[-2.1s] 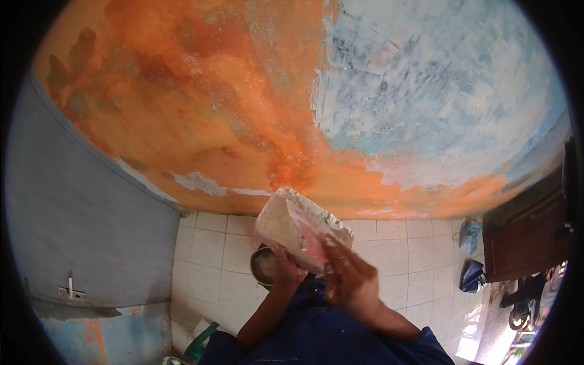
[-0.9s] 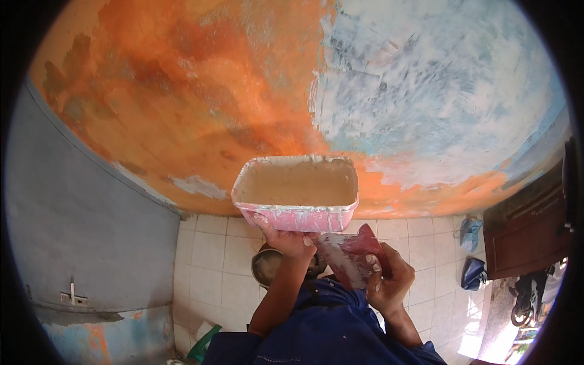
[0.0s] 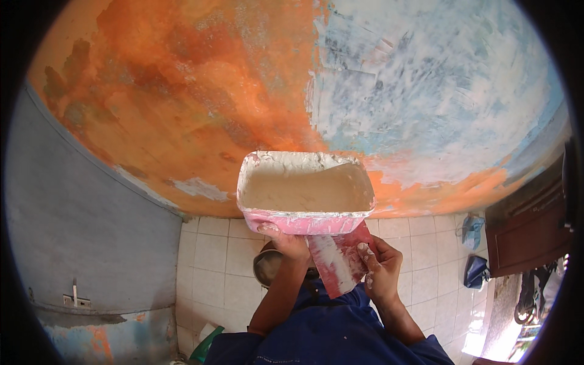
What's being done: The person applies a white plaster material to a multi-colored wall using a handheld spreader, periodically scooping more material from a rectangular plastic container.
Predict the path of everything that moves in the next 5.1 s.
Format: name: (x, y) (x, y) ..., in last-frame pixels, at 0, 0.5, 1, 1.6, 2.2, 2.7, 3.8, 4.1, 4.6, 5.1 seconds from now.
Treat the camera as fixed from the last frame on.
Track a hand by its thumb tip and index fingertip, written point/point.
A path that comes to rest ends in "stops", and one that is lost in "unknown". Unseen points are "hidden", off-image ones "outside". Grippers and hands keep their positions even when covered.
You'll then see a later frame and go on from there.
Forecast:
pink rectangular plaster container: (306, 193) (298, 193) (293, 218) (314, 243) (311, 247) (314, 242) (273, 239) (257, 246) (252, 250) (257, 250)
red plastic plaster spreader: (340, 260) (339, 262) (416, 231) (351, 199) (358, 231) (367, 246) (350, 165) (378, 133) (345, 145) (349, 120)
left hand: (249, 230)/(262, 189) (249, 227)/(262, 185) (239, 235)/(254, 199) (271, 233)/(296, 213) (269, 232)/(291, 217) (275, 225)/(295, 210) (238, 236)/(260, 217) (225, 249)/(241, 227) (226, 258)/(234, 237) (227, 255)/(239, 233)
right hand: (361, 246)/(357, 238) (355, 253)/(343, 250) (424, 232)/(415, 219) (363, 184)/(346, 173) (362, 216)/(338, 211) (364, 226)/(349, 221) (364, 180)/(361, 165) (373, 160)/(376, 138) (341, 161)/(336, 144) (351, 151)/(342, 130)

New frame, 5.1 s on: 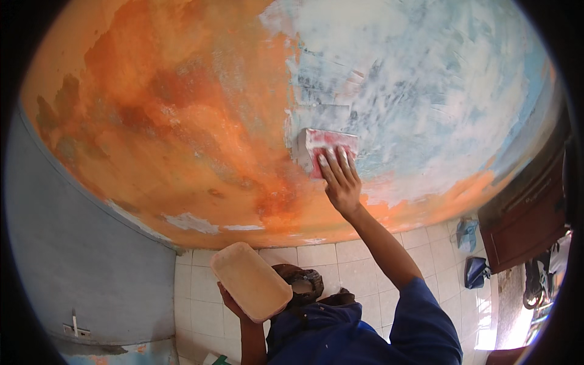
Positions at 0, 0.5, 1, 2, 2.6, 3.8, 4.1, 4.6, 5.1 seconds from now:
pink rectangular plaster container: (251, 282) (244, 284) (243, 284) (238, 293) (239, 292) (238, 288) (235, 290) (235, 295) (240, 291)
red plastic plaster spreader: (329, 151) (330, 207) (324, 191) (325, 165) (314, 188) (326, 202) (337, 85) (317, 175) (327, 193)
left hand: (222, 288)/(232, 267) (213, 288)/(221, 269) (216, 292)/(220, 273) (213, 297)/(217, 277) (211, 296)/(218, 278) (209, 296)/(214, 276) (209, 299)/(211, 278) (210, 302)/(213, 283) (211, 299)/(215, 281)
right hand: (334, 180)/(323, 162) (333, 220)/(324, 208) (323, 207)/(317, 192) (339, 187)/(326, 171) (330, 202)/(318, 191) (330, 208)/(320, 197) (347, 121)/(330, 97) (331, 190)/(317, 179) (330, 203)/(323, 190)

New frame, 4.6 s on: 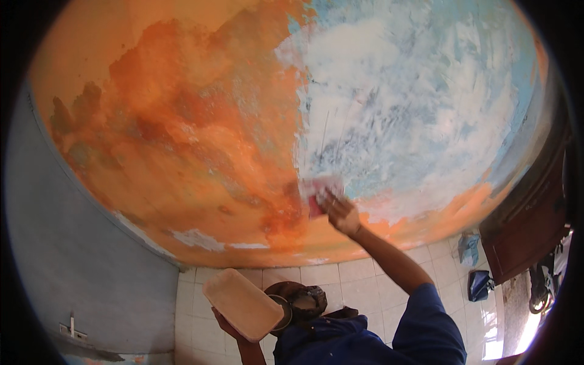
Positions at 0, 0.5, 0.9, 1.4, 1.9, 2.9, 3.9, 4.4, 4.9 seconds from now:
red plastic plaster spreader: (321, 193) (330, 211) (337, 124) (326, 170) (320, 206) (296, 160) (318, 92) (327, 43) (330, 206)
right hand: (334, 207)/(321, 197) (333, 220)/(326, 208) (345, 153)/(335, 135) (339, 190)/(328, 176) (325, 218)/(318, 206) (311, 179)/(297, 163) (339, 121)/(321, 101) (347, 82)/(327, 56) (344, 212)/(335, 201)

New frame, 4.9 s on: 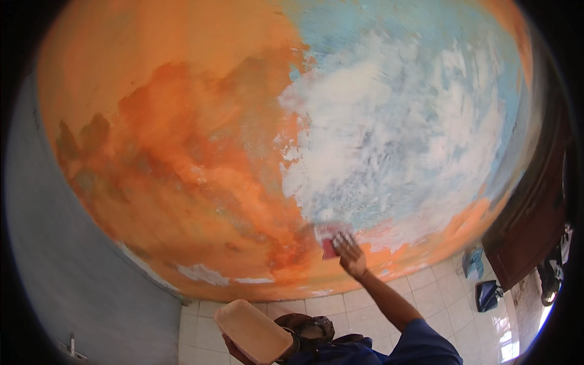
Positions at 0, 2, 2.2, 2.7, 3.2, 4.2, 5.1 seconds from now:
pink rectangular plaster container: (254, 332) (263, 328) (254, 332) (260, 332) (261, 329) (264, 324) (262, 318)
red plastic plaster spreader: (332, 239) (339, 218) (357, 174) (377, 152) (357, 118) (341, 165) (339, 208)
left hand: (223, 337)/(235, 318) (231, 333)/(238, 314) (226, 338)/(232, 318) (262, 335)/(234, 336) (238, 332)/(240, 318) (232, 325)/(241, 308) (231, 320)/(241, 305)
right hand: (346, 244)/(337, 235) (349, 229)/(339, 219) (368, 194)/(360, 181) (397, 158)/(390, 154) (363, 140)/(358, 118) (344, 182)/(337, 164) (338, 224)/(333, 208)

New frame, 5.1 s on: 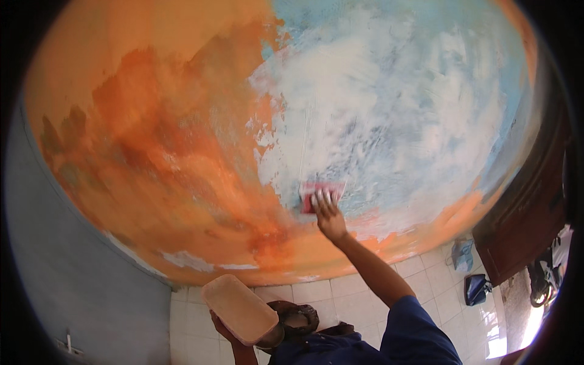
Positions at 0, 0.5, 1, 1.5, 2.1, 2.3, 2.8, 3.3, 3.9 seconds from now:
red plastic plaster spreader: (320, 196) (336, 100) (312, 214) (301, 183) (293, 106) (292, 190) (282, 91) (291, 249) (302, 179)
right hand: (319, 212)/(314, 196) (338, 137)/(329, 110) (326, 224)/(314, 210) (304, 202)/(293, 186) (298, 140)/(286, 118) (291, 209)/(283, 192) (293, 134)/(274, 107) (292, 255)/(282, 244) (309, 203)/(296, 186)

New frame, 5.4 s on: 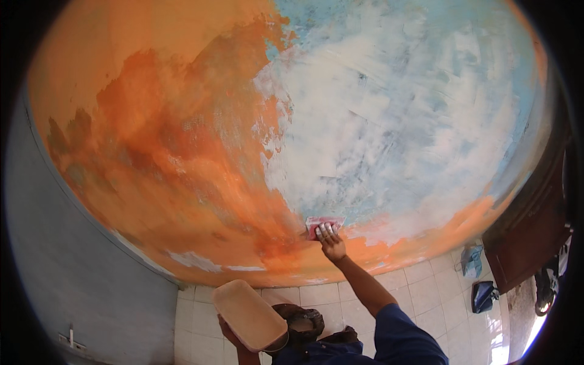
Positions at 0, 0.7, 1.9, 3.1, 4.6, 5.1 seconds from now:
pink rectangular plaster container: (250, 315) (270, 309) (285, 308) (272, 311) hidden hidden
red plastic plaster spreader: (323, 227) (330, 264) (307, 305) (384, 260) (337, 270) (348, 278)
left hand: (216, 315)/(225, 300) (237, 306)/(254, 291) (267, 299)/(290, 291) (250, 305)/(270, 293) unknown
right hand: (322, 237)/(316, 227) (347, 273)/(341, 262) (325, 312)/(321, 306) (391, 283)/(385, 274) (348, 251)/(332, 243) (354, 262)/(342, 253)

